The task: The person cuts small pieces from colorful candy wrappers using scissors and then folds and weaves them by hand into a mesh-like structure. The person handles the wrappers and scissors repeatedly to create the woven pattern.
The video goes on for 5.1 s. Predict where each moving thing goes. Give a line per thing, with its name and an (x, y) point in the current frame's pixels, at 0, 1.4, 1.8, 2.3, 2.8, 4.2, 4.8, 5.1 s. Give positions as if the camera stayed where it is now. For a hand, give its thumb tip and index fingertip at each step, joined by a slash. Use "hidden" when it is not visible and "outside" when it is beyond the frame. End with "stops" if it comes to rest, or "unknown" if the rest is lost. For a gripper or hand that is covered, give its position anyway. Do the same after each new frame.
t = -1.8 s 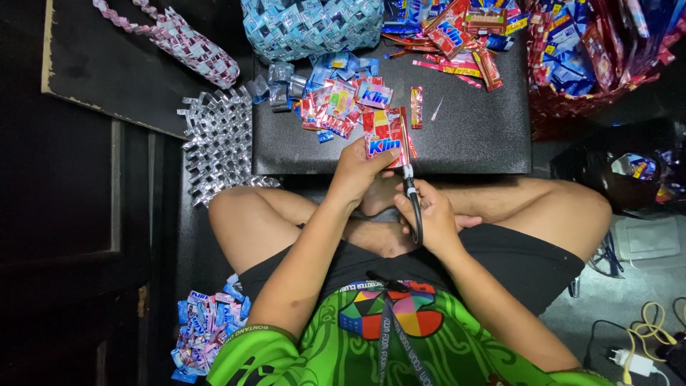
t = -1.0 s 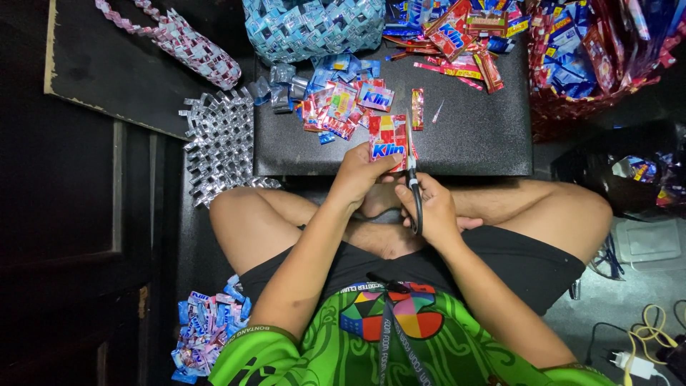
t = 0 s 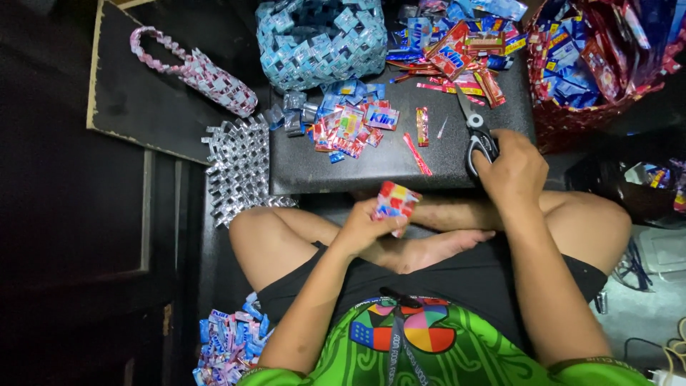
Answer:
gray and black scissors: (477, 131) (481, 126) (481, 126) (481, 126) (481, 126) (506, 122) (413, 179) (409, 171)
red Klin wrapper with silver lining: (396, 206) (410, 193) (413, 120) (413, 118) (412, 120) (394, 110) (391, 115) (391, 116)
left hand: (411, 222)/(402, 219) (410, 198)/(407, 196) (405, 123)/(400, 114) (405, 123)/(402, 111) (406, 125)/(402, 111) (395, 119)/(388, 110) (389, 122)/(380, 111) (389, 125)/(382, 113)
right hand: (476, 154)/(493, 135) (423, 181)/(424, 172) (426, 113)/(427, 110) (422, 118)/(425, 112) (422, 118)/(426, 113) (473, 163)/(491, 130) (398, 191)/(403, 176) (393, 183)/(398, 172)

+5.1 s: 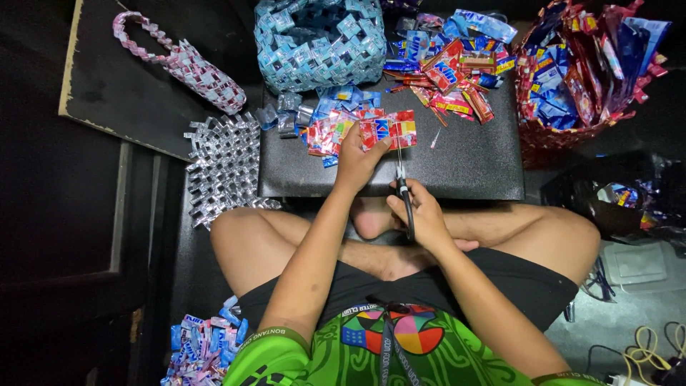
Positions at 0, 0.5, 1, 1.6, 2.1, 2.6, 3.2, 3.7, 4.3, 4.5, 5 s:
gray and black scissors: (403, 187) (402, 185) (402, 185) (405, 181) (403, 177) (444, 154) (440, 130) (434, 139) (443, 131) (424, 181) (401, 188)
red Klin wrapper with silver lining: (388, 131) (390, 133) (389, 133) (392, 136) (390, 135) (387, 145) (399, 158) (407, 153) (400, 134) (393, 130) (393, 135)
left hand: (386, 140)/(379, 127) (389, 140)/(382, 128) (387, 138)/(380, 123) (386, 144)/(379, 128) (392, 142)/(384, 124) (403, 155)/(399, 143) (410, 177)/(407, 143) (394, 148)/(394, 140) (392, 144)/(384, 121) (386, 140)/(376, 121) (391, 145)/(380, 120)
right hand: (387, 199)/(391, 187) (389, 197)/(392, 187) (389, 197)/(392, 187) (392, 192)/(393, 185) (389, 190)/(392, 183) (413, 168)/(435, 147) (420, 149)/(439, 116) (416, 162)/(428, 141) (419, 153)/(433, 140) (405, 197)/(415, 184) (386, 202)/(391, 191)

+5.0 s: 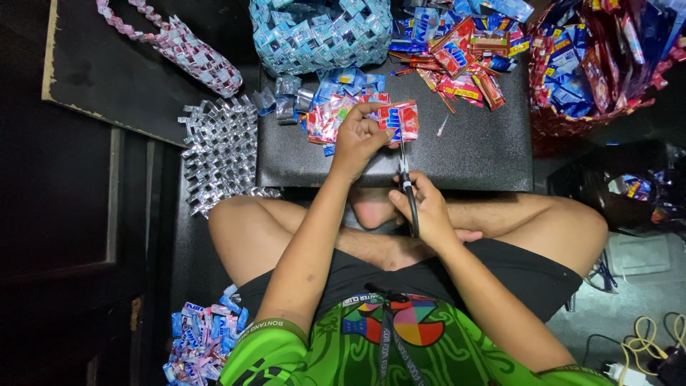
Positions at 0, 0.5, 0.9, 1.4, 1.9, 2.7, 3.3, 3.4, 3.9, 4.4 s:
gray and black scissors: (405, 178) (403, 176) (402, 176) (404, 171) (403, 167) (483, 146) (501, 144) (499, 143) (508, 138) (501, 134)
red Klin wrapper with silver lining: (398, 121) (398, 120) (398, 120) (398, 123) (394, 124) (381, 126) (373, 120) (380, 121) (387, 124) (393, 127)
left hand: (395, 132)/(384, 106) (395, 131)/(383, 107) (395, 130)/(384, 104) (395, 133)/(386, 102) (395, 135)/(387, 103) (395, 123)/(388, 130) (358, 126)/(358, 98) (356, 130)/(361, 96) (425, 138)/(416, 131) (388, 131)/(387, 128)
right hand: (390, 193)/(394, 181) (390, 190)/(392, 179) (389, 189)/(392, 179) (391, 182)/(393, 175) (392, 178)/(392, 172) (461, 167)/(488, 154) (490, 167)/(511, 153) (488, 167)/(508, 152) (469, 162)/(477, 154) (410, 135)/(410, 122)

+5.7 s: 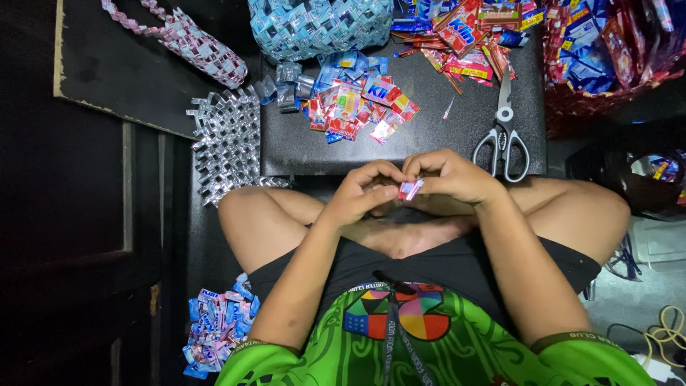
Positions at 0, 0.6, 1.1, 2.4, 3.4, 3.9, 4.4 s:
red Klin wrapper with silver lining: (409, 190) (406, 183) (393, 172) (398, 181) (411, 175) (416, 180) (414, 173)
left hand: (398, 194)/(402, 183) (412, 205)/(395, 192) (380, 171)/(377, 187) (390, 180)/(381, 190) (411, 190)/(405, 179) (418, 199)/(408, 194) (397, 176)/(390, 176)
right hand: (406, 191)/(408, 189) (411, 170)/(416, 175) (400, 178)/(409, 193) (410, 184)/(408, 185) (425, 173)/(425, 171) (429, 178)/(430, 186) (426, 177)/(425, 199)

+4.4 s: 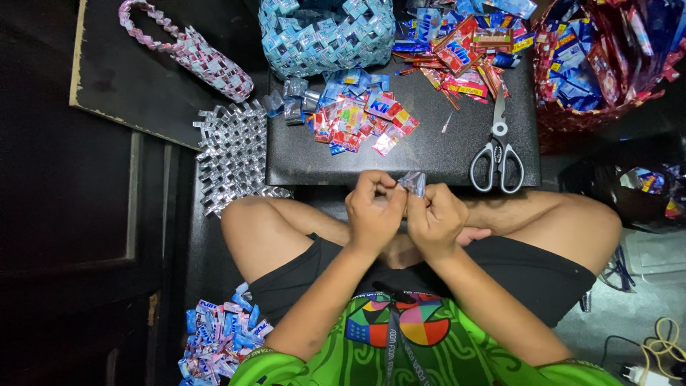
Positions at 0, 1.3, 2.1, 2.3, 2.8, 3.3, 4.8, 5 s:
red Klin wrapper with silver lining: (412, 183) (395, 189) (392, 188) (386, 184) (384, 192) (382, 190) (397, 181) (394, 179)
left hand: (395, 187)/(389, 186) (389, 185)/(392, 183) (377, 183)/(383, 176) (377, 180)/(378, 175) (374, 187)/(380, 186) (374, 188)/(382, 169) (391, 184)/(381, 166) (386, 179)/(376, 165)
right hand: (424, 189)/(423, 209) (401, 187)/(405, 186) (405, 185)/(403, 192) (392, 200)/(391, 196) (388, 204)/(394, 202) (396, 196)/(398, 196) (411, 183)/(405, 170) (407, 186)/(407, 168)

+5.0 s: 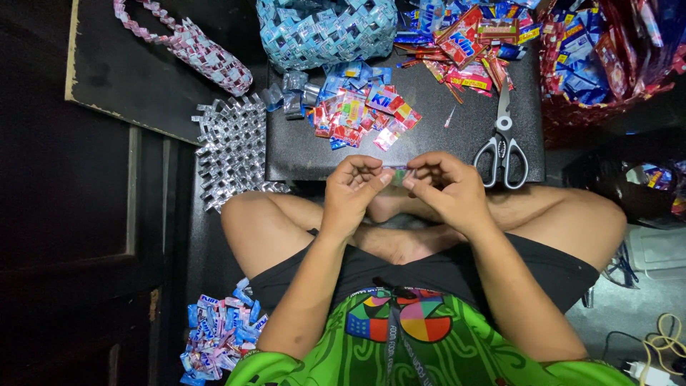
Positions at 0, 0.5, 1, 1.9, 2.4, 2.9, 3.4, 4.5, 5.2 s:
red Klin wrapper with silver lining: (397, 176) (400, 170) (402, 170) (410, 179) (413, 177) (408, 197) (408, 215) (417, 206) (414, 201)
left hand: (388, 175)/(378, 162) (387, 177)/(380, 163) (389, 174)/(384, 158) (401, 186)/(398, 170) (403, 191)/(403, 161) (400, 210)/(405, 177) (391, 226)/(384, 215) (416, 234)/(401, 229) (408, 205)/(393, 209)
right hand: (410, 183)/(411, 165) (416, 173)/(420, 152) (408, 181)/(414, 155) (420, 183)/(425, 167) (423, 183)/(428, 165) (417, 217)/(416, 194) (423, 230)/(419, 214) (428, 194)/(424, 188) (427, 202)/(430, 203)

